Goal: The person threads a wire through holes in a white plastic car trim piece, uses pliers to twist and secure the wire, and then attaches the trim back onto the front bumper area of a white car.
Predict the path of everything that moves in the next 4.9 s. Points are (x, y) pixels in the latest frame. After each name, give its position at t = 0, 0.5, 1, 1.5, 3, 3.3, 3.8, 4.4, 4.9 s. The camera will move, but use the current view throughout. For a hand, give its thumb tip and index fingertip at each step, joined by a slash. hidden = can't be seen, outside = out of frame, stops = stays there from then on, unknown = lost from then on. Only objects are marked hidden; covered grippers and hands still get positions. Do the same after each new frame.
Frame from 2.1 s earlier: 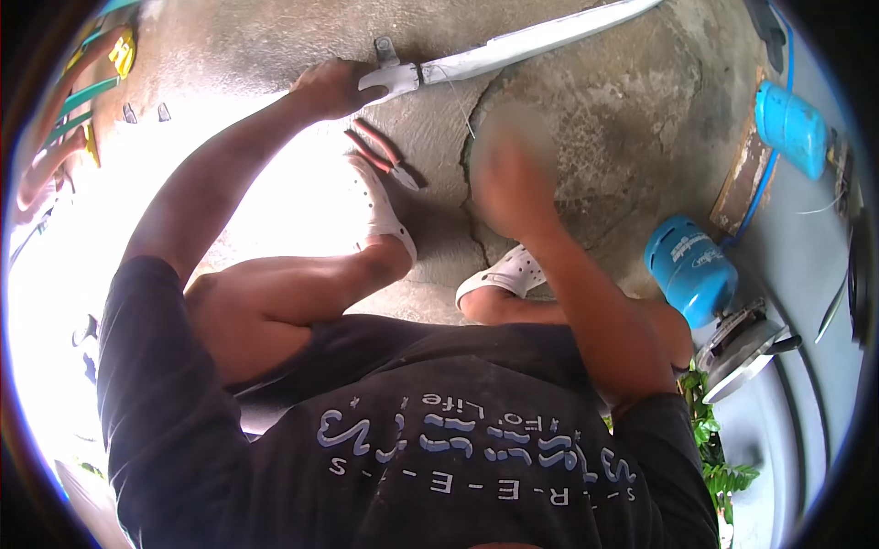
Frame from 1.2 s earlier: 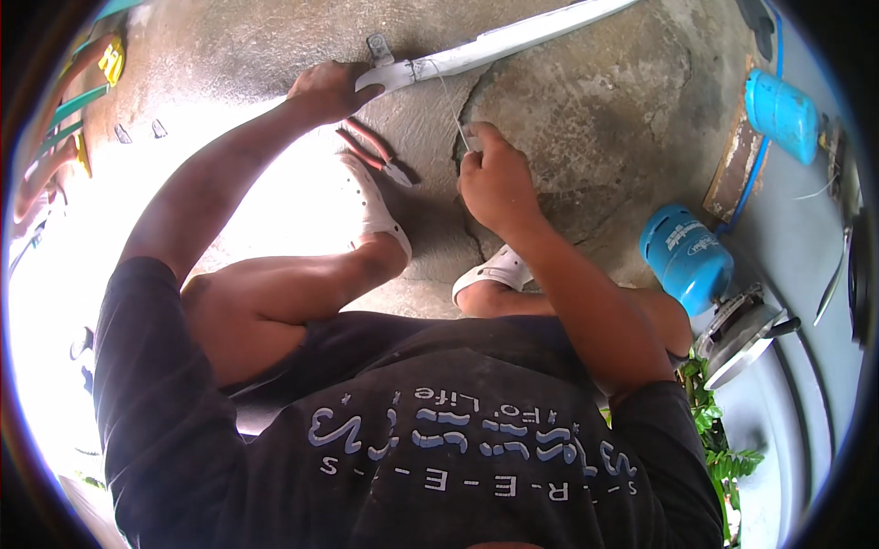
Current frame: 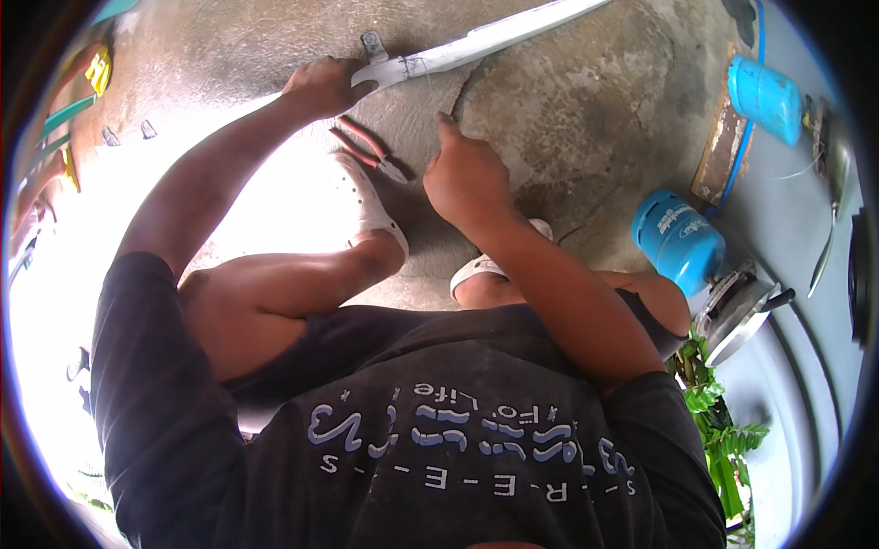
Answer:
thin metal wire: (437, 107) (427, 104) (422, 96) (421, 88) (434, 108) stops
right hand: (444, 159)/(448, 118) (430, 149)/(439, 130) (421, 141)/(424, 141) (424, 138)/(425, 141) (447, 149)/(449, 151) (453, 148)/(453, 133) (451, 138)/(449, 120) (456, 140)/(442, 116) (454, 140)/(443, 112)

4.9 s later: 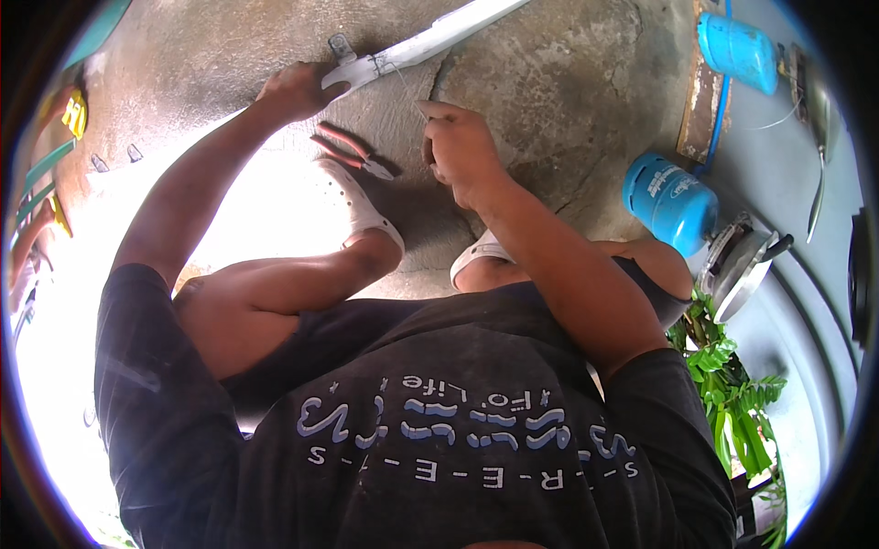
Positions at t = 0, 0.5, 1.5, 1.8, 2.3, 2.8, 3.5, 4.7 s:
long white plastic trim piece: (452, 29) (452, 29) (473, 26) (470, 35) (468, 39) (469, 38) (468, 37) (476, 37)
white plastic panel with mounting tabs: (227, 121) (223, 127) (314, 137) stops
thin metal wire: (415, 102) (402, 100) (415, 107) (410, 111) (409, 113) stops
left hand: (352, 87)/(333, 70) (348, 91)/(330, 73) (425, 52)/(422, 29) (430, 53)/(424, 31) (439, 53)/(433, 28) stops
right hand: (432, 130)/(419, 105) (410, 136)/(403, 108) (438, 153)/(417, 132) (426, 151)/(405, 124) (424, 153)/(412, 127) unknown

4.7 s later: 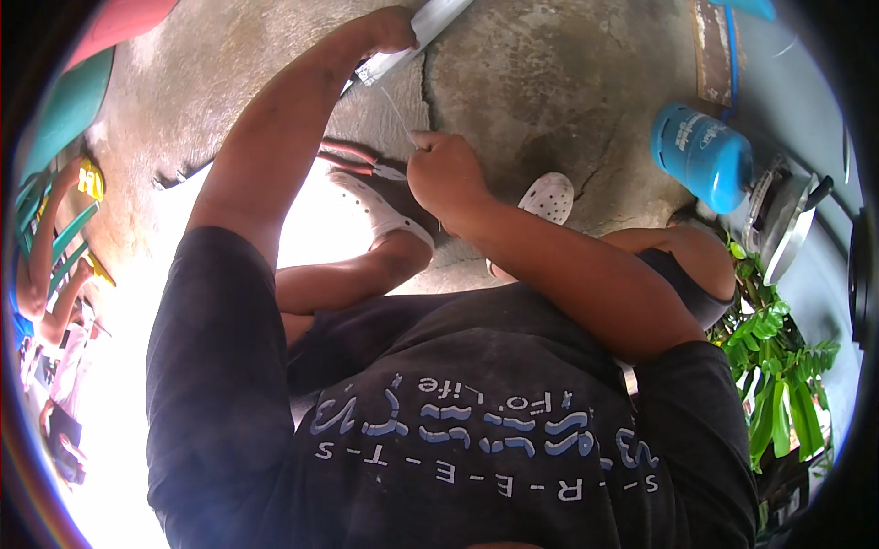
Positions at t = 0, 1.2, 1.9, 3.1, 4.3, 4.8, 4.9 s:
long white plastic trim piece: (429, 22) (433, 19) outside outside outside outside outside
thin metal wire: (400, 118) (375, 108) (585, 92) (569, 133) (621, 71) (754, 33) (759, 17)
left hand: (421, 45)/(415, 23) (410, 37)/(412, 26) (493, 18)/(489, 8) outside outside outside outside
right hand: (418, 156)/(412, 144) (362, 155)/(364, 144) (618, 181)/(594, 161) (602, 185)/(580, 178) (661, 149)/(638, 137) (769, 33)/(765, 21) unknown

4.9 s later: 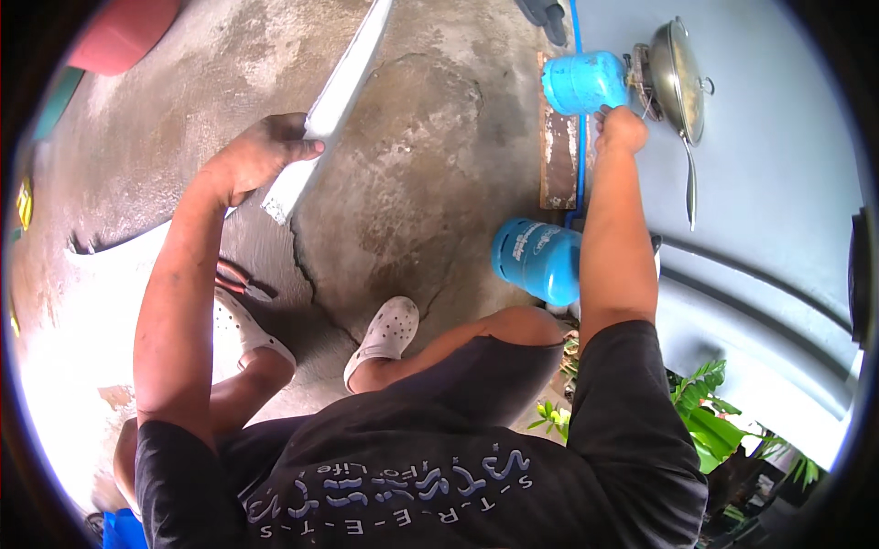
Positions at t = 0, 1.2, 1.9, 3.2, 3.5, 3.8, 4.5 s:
long white plastic trim piece: (330, 113) (316, 128) (322, 134) (327, 136) (317, 141) (319, 141) (308, 132)
thin metal wire: (599, 115) (615, 123) (611, 125) (512, 106) hidden hidden hidden
thin metal wire: (638, 124) (638, 124) (638, 124) (638, 124) (641, 116) (640, 114) (597, 131)
left hand: (324, 150)/(318, 136) (310, 169)/(303, 158) (316, 173)/(305, 164) (318, 179)/(311, 167) (313, 174)/(305, 166) (316, 175)/(308, 168) (308, 153)/(308, 147)
right hand: (616, 112)/(609, 104) (636, 103)/(638, 105) (630, 111)/(629, 110) (603, 108)/(601, 107) (642, 143)/(646, 148) (631, 125)/(628, 126) (628, 115)/(625, 111)

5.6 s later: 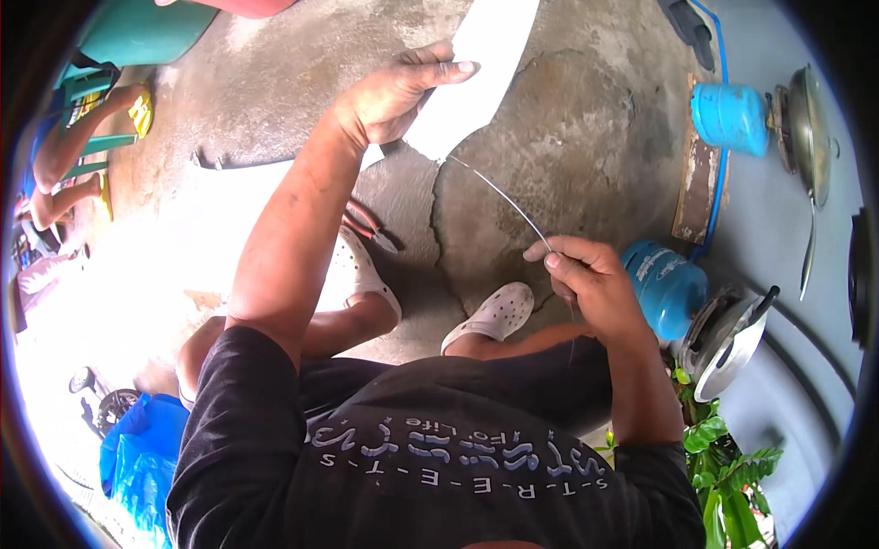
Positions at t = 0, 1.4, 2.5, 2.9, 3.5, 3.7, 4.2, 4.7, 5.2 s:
long white plastic trim piece: (481, 66) (464, 77) (459, 70) (464, 70) (471, 68) (477, 67) stops
thin metal wire: (519, 210) (516, 203) (527, 197) (538, 193) (533, 202) (529, 201) stops
left hand: (475, 68)/(488, 62) (470, 66)/(477, 62) (465, 66)/(457, 70) (471, 68)/(466, 73) (474, 74)/(467, 71) (482, 77)/(477, 72) (490, 81)/(472, 71) (489, 80)/(472, 74) (496, 84)/(473, 74)
right hand: (546, 259)/(530, 258) (546, 248)/(534, 236) (557, 245)/(549, 230) (565, 238)/(557, 225) (562, 248)/(549, 234) (560, 248)/(546, 235) (561, 248)/(549, 235) (560, 242)/(547, 230) (559, 239)/(549, 225)

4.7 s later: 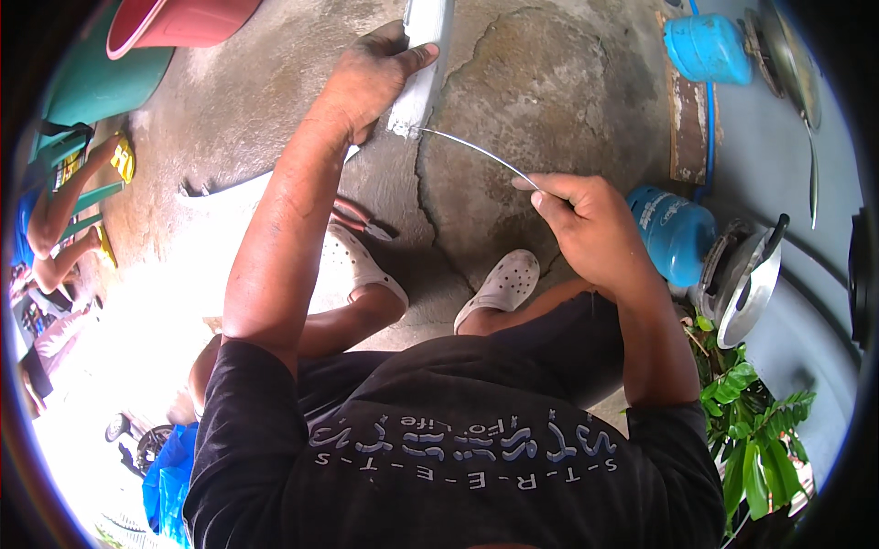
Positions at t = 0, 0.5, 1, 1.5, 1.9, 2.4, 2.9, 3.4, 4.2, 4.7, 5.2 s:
long white plastic trim piece: (424, 44) (425, 43) (421, 39) (430, 38) (434, 40) (427, 37) (432, 35) (436, 37) (430, 36) (415, 29) (401, 21)
thin metal wire: (494, 156) (493, 156) (485, 160) (493, 156) (501, 149) (526, 124) (504, 155) (502, 153) (494, 144) (478, 145) (472, 152)
right hand: (540, 198)/(526, 188) (539, 195)/(528, 183) (531, 205)/(523, 192) (535, 196)/(527, 185) (543, 186)/(535, 174) (560, 169)/(551, 157) (546, 193)/(532, 178) (543, 190)/(531, 175) (541, 193)/(536, 190) (508, 195)/(507, 195) (498, 199)/(495, 202)

